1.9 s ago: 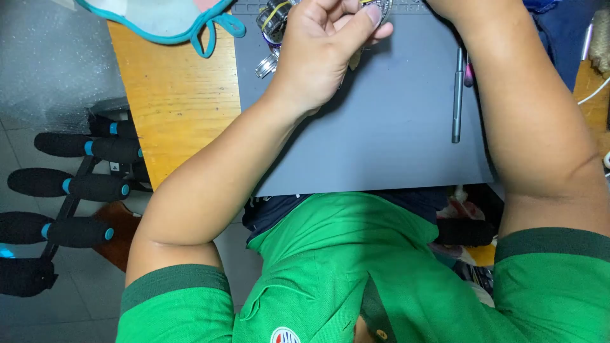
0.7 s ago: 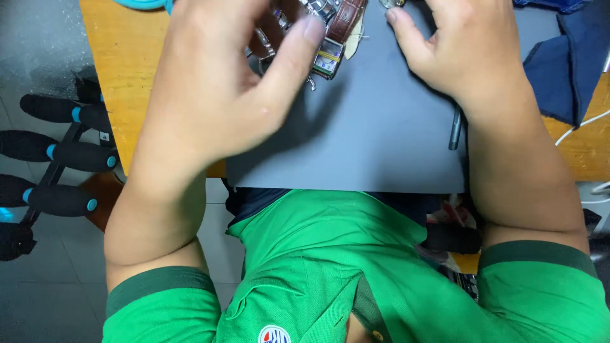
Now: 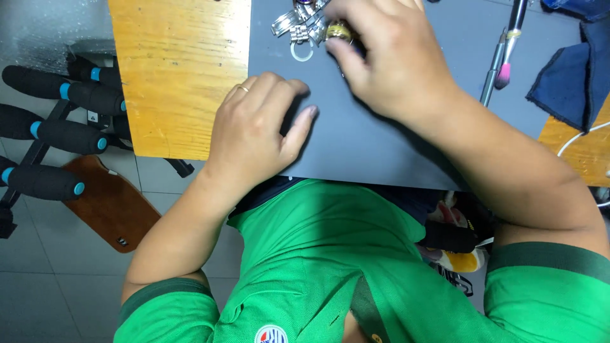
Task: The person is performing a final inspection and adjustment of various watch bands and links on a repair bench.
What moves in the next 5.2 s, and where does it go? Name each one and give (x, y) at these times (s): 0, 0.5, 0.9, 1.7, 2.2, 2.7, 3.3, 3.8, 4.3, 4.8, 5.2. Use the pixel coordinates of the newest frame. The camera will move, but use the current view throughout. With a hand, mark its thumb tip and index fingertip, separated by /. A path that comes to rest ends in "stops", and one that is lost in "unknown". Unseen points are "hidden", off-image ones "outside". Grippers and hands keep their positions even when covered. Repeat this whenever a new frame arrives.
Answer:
coiled metal band tied with yellow elastic: hidden hidden outside outside outside outside outside outside outside outside (477, 1)
yellow rubber band: (338, 32) outside outside outside outside outside outside outside outside stops
black and silver link band: (339, 33) outside outside outside outside outside outside outside (488, 33) (470, 34) outside
left hand: (314, 105)/(302, 91) (493, 14)/outside (475, 7)/outside (479, 25)/outside (486, 20)/outside (480, 3)/outside outside outside (469, 43)/(487, 29) (444, 51)/(458, 34) outside
right hand: (333, 40)/(335, 18) (509, 4)/outside outside (497, 4)/(507, 2) (510, 15)/(514, 12) (521, 1)/outside outside unknown

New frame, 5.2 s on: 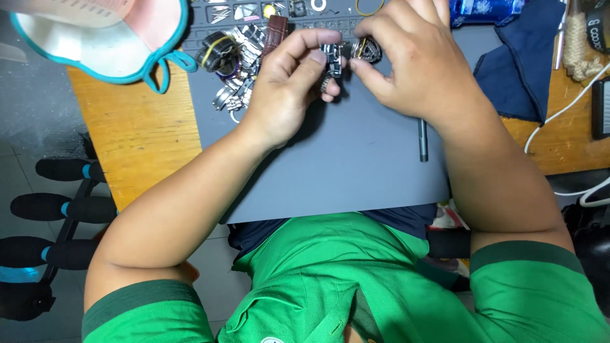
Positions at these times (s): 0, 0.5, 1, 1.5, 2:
black and silver link band: (332, 58) (337, 54) (343, 58) (363, 46) (363, 50)
silver mesh band: (326, 84) (335, 78) (355, 66) (342, 81) hidden
left hand: (323, 54)/(338, 38) (327, 55)/(339, 35) (340, 57)/(354, 42) (346, 86)/(347, 33) (349, 132)/(362, 112)
right hand: (353, 61)/(364, 35) (361, 64)/(369, 25) (343, 78)/(345, 43) (376, 33)/(362, 42) (372, 46)/(372, 69)

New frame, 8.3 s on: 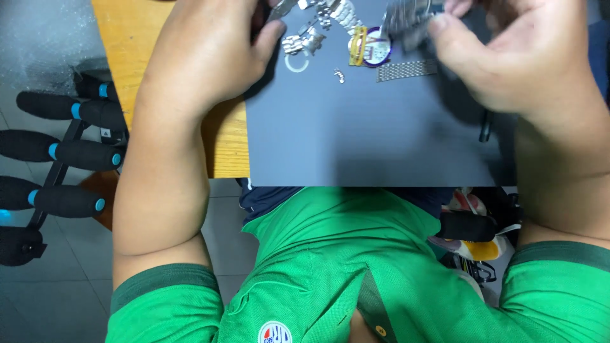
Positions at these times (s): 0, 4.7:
left hand: (278, 28)/(259, 13) outside/(357, 5)
right hand: (440, 13)/(457, 17) (537, 10)/outside

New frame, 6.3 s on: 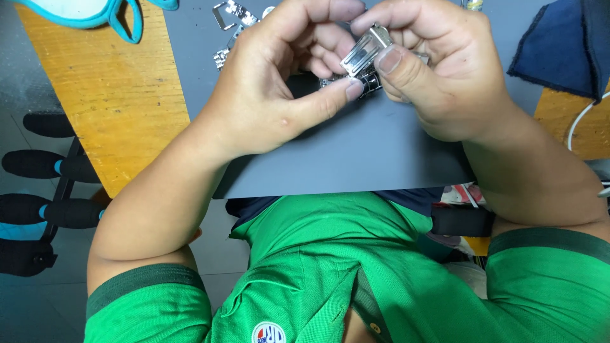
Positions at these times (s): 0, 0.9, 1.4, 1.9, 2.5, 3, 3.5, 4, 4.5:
silver link band with long clasp: (420, 58) (398, 75) (427, 45) (405, 52) (393, 54) (396, 47) (410, 59) (439, 61) hidden
silver band section with folding clasp: (365, 51) (368, 57) (350, 49) (383, 116) (353, 65) (333, 55) (339, 49) (365, 24) (360, 8)
left hand: (360, 92)/(356, 13) (353, 73)/(345, 45) (344, 52)/(342, 40) (375, 110)/(378, 101) (343, 66)/(348, 56) (331, 41)/(350, 18) (333, 49)/(347, 25) (330, 45)/(343, 18) (313, 20)/(327, 9)
right hand: (379, 52)/(359, 27) (358, 87)/(350, 66) (464, 24)/(438, 3) (429, 30)/(391, 28) (374, 64)/(381, 46) (374, 49)/(395, 37) (375, 53)/(390, 44) (410, 21)/(385, 40) (371, 13)/outside

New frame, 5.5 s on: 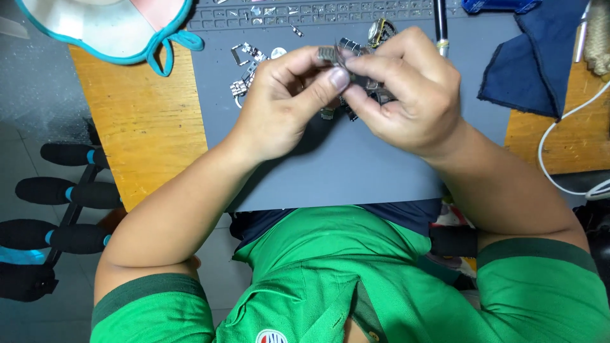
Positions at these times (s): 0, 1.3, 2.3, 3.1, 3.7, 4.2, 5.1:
silver band section with folding clasp: (335, 57) (348, 78) (350, 81) (338, 91) (339, 98) (339, 90) (356, 76)
left hand: (342, 79)/(354, 60) (349, 109)/(345, 29) (351, 98)/(326, 39) (333, 103)/(346, 73) (330, 109)/(351, 81) (332, 105)/(353, 70) (332, 76)/(362, 65)
right hand: (343, 74)/(353, 60) (367, 87)/(381, 88) (369, 84)/(385, 85) (350, 87)/(363, 91) (350, 100)/(361, 98) (347, 91)/(362, 87) (359, 82)/(374, 71)

